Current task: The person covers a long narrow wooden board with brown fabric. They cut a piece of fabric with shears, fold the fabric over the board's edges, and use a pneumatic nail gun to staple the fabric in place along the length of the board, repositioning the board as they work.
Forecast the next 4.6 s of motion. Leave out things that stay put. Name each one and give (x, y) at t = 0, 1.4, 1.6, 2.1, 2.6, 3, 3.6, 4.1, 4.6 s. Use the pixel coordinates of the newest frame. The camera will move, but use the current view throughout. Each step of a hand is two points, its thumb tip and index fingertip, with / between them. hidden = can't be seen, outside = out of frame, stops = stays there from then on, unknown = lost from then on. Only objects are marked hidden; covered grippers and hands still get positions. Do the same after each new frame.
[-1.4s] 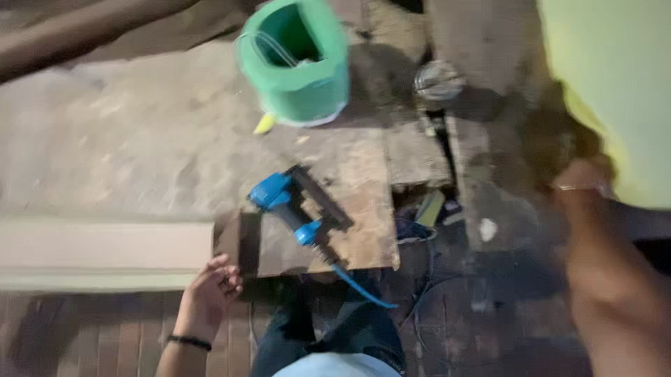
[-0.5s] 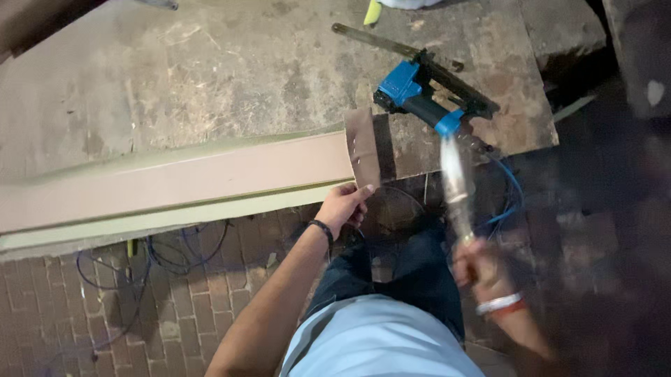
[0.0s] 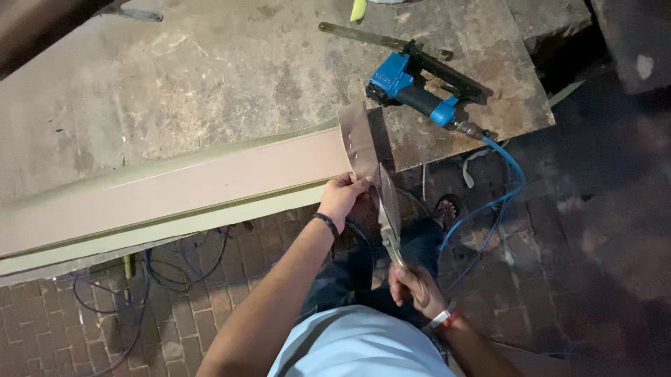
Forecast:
long fabric-covered board: (178, 195) (171, 202) (164, 203) (161, 201) (169, 223) (216, 227) (203, 218) (204, 210) (154, 203)
large metal shears: (391, 236) (392, 186) (377, 181) (410, 167) (357, 237) (308, 199) (326, 195) (379, 191) (374, 158)
left hand: (370, 179)/(369, 180) (354, 192)/(354, 191) (349, 195)/(343, 196) (345, 163)/(342, 159) (362, 151)/(356, 147) (360, 152)/(356, 153) (356, 153)/(354, 156) (351, 154)/(347, 157) (329, 156)/(323, 157)
right hand: (401, 270)/(397, 286) (421, 191)/(441, 204) (401, 196)/(421, 199) (423, 193)/(439, 210) (359, 264)/(349, 285) (283, 228)/(278, 214) (305, 206)/(298, 225) (392, 212)/(388, 235) (382, 190)/(398, 204)

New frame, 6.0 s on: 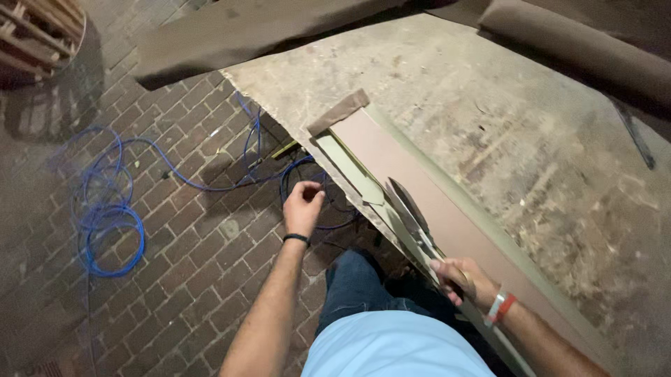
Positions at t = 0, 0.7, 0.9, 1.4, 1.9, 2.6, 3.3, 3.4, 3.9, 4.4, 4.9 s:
long fabric-covered board: (467, 257) (441, 223) (445, 222) (443, 221) (433, 223) (491, 286) (494, 317) (491, 324) (482, 331) (480, 335) (474, 324)
large metal shears: (423, 241) (375, 169) (375, 169) (396, 159) (360, 119) (411, 198) (377, 197) (375, 202) (370, 204) (344, 219) (318, 189)
left hand: (321, 191)/(316, 185) (327, 140)/(321, 135) (327, 141)/(323, 137) (321, 133)/(320, 132) (319, 123)/(318, 121) (338, 139)/(337, 129) (356, 143)/(360, 139) (356, 145)/(359, 144) (365, 153)/(364, 153) (359, 146)/(356, 151) (352, 152)/(360, 142)
right hand: (434, 262)/(447, 285) (390, 178)/(404, 195) (389, 184)/(408, 195) (406, 175)/(427, 173) (377, 123)/(386, 111) (405, 222)/(423, 223) (374, 224)/(392, 228) (370, 228)/(388, 232) (364, 229)/(381, 234) (330, 246)/(333, 265) (328, 215)/(305, 230)

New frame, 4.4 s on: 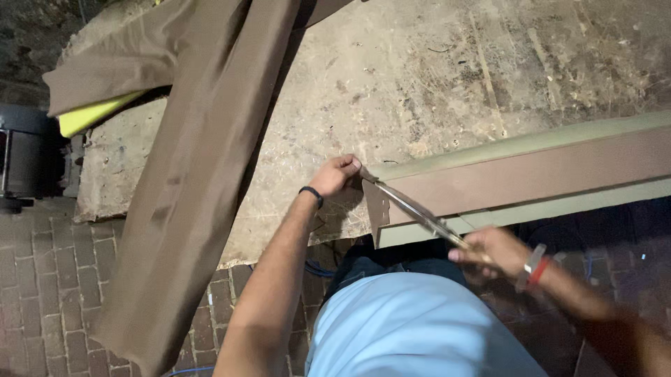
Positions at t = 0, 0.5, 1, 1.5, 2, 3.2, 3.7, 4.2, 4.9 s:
long fabric-covered board: (577, 173) (561, 172) (555, 173) (564, 178) (564, 178) (564, 178) (564, 178) (564, 178) (489, 177)
large metal shears: (435, 224) (403, 231) (398, 231) (378, 215) (386, 172) (405, 89) stops
left hand: (362, 165)/(362, 171) (366, 176)/(358, 162) (365, 176)/(355, 165) (352, 177)/(336, 167) (316, 195)/(315, 185) (433, 192)/(433, 187) (594, 192)/(599, 177) (644, 182)/(647, 155) (666, 152)/outside
right hand: (453, 253)/(468, 260) (430, 237)/(431, 267) (428, 240)/(427, 270) (396, 226)/(398, 248) (386, 199)/(395, 211) (525, 260)/(528, 255) outside outside outside

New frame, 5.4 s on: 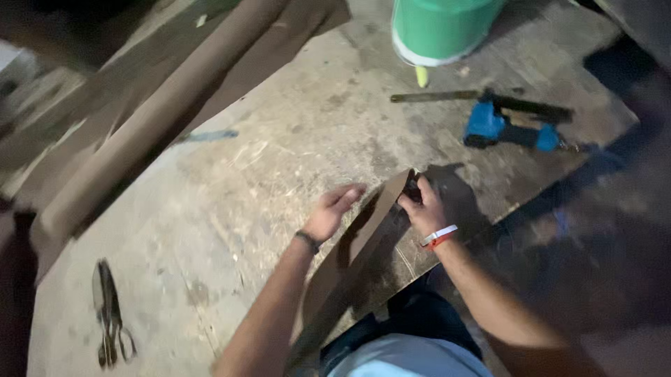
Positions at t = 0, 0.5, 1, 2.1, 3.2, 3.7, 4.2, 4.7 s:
long fabric-covered board: (325, 304) (347, 313) (342, 313) (280, 310) (270, 314) (246, 327) (248, 298) (263, 217)
blue pneumatic staple gun: (512, 128) (512, 128) (512, 128) (511, 126) (463, 207) (443, 211) (421, 215) (330, 234)
left hand: (355, 193)/(363, 187) (431, 190)/(439, 195) (435, 200)/(434, 201) (404, 193)/(392, 185) (403, 195)/(394, 186) (325, 259)/(292, 231) (249, 317)/(214, 280) (217, 260)/(197, 245)
right hand: (398, 195)/(414, 178) (422, 223)/(446, 205) (431, 206)/(429, 222) (481, 154)/(499, 110) (443, 217)/(449, 221) (444, 232)/(442, 205) (425, 235)/(425, 193) (344, 249)/(326, 218)

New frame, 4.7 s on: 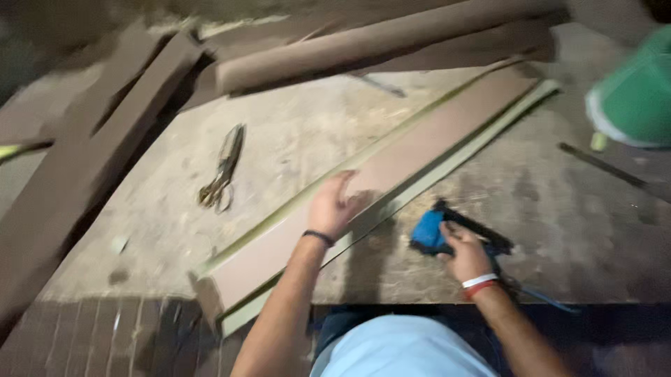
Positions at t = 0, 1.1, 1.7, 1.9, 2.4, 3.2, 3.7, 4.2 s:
long fabric-covered board: (372, 188) (412, 176) (403, 159) (412, 152) (406, 153) (410, 153) (422, 168) (431, 165)
blue pneumatic staple gun: (456, 237) (431, 242) (431, 242) (431, 242) (431, 242) (431, 242) (447, 244) (342, 272)
left hand: (353, 198)/(344, 176) (296, 244)/(282, 230) (282, 238)/(280, 214) (283, 228)/(285, 211) (278, 222)/(276, 211) (285, 221)/(292, 206) (313, 241)/(315, 220) (321, 248)/(323, 220)
right hand: (438, 257)/(441, 222) (288, 242)/(284, 228) (291, 230)/(273, 217) (279, 221)/(272, 214) (281, 215)/(284, 218) (287, 226)/(287, 232) (435, 263)/(475, 223) (358, 283)/(362, 275)

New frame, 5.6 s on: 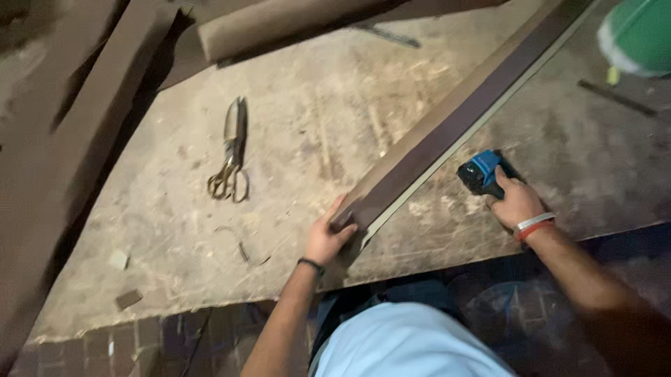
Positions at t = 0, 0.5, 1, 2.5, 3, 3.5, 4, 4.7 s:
long fabric-covered board: (472, 110) (488, 99) (431, 79) (281, 101) (373, 189) (394, 181) (389, 193) (401, 193)
blue pneumatic staple gun: (495, 183) (523, 169) stops
left hand: (354, 229)/(342, 194) (347, 239)/(346, 207) (273, 239)/(248, 239) (255, 207)/(258, 207) (371, 209)/(350, 187) (383, 237)/(359, 194) (412, 94)/(417, 91) (435, 107)/(433, 114)
right hand: (482, 199)/(496, 166) (517, 113)/(513, 77) (428, 95)/(416, 77) (304, 98)/(312, 99) (381, 205)/(386, 196) (448, 45)/(463, 25) (424, 110)/(423, 88) (437, 108)/(440, 115)

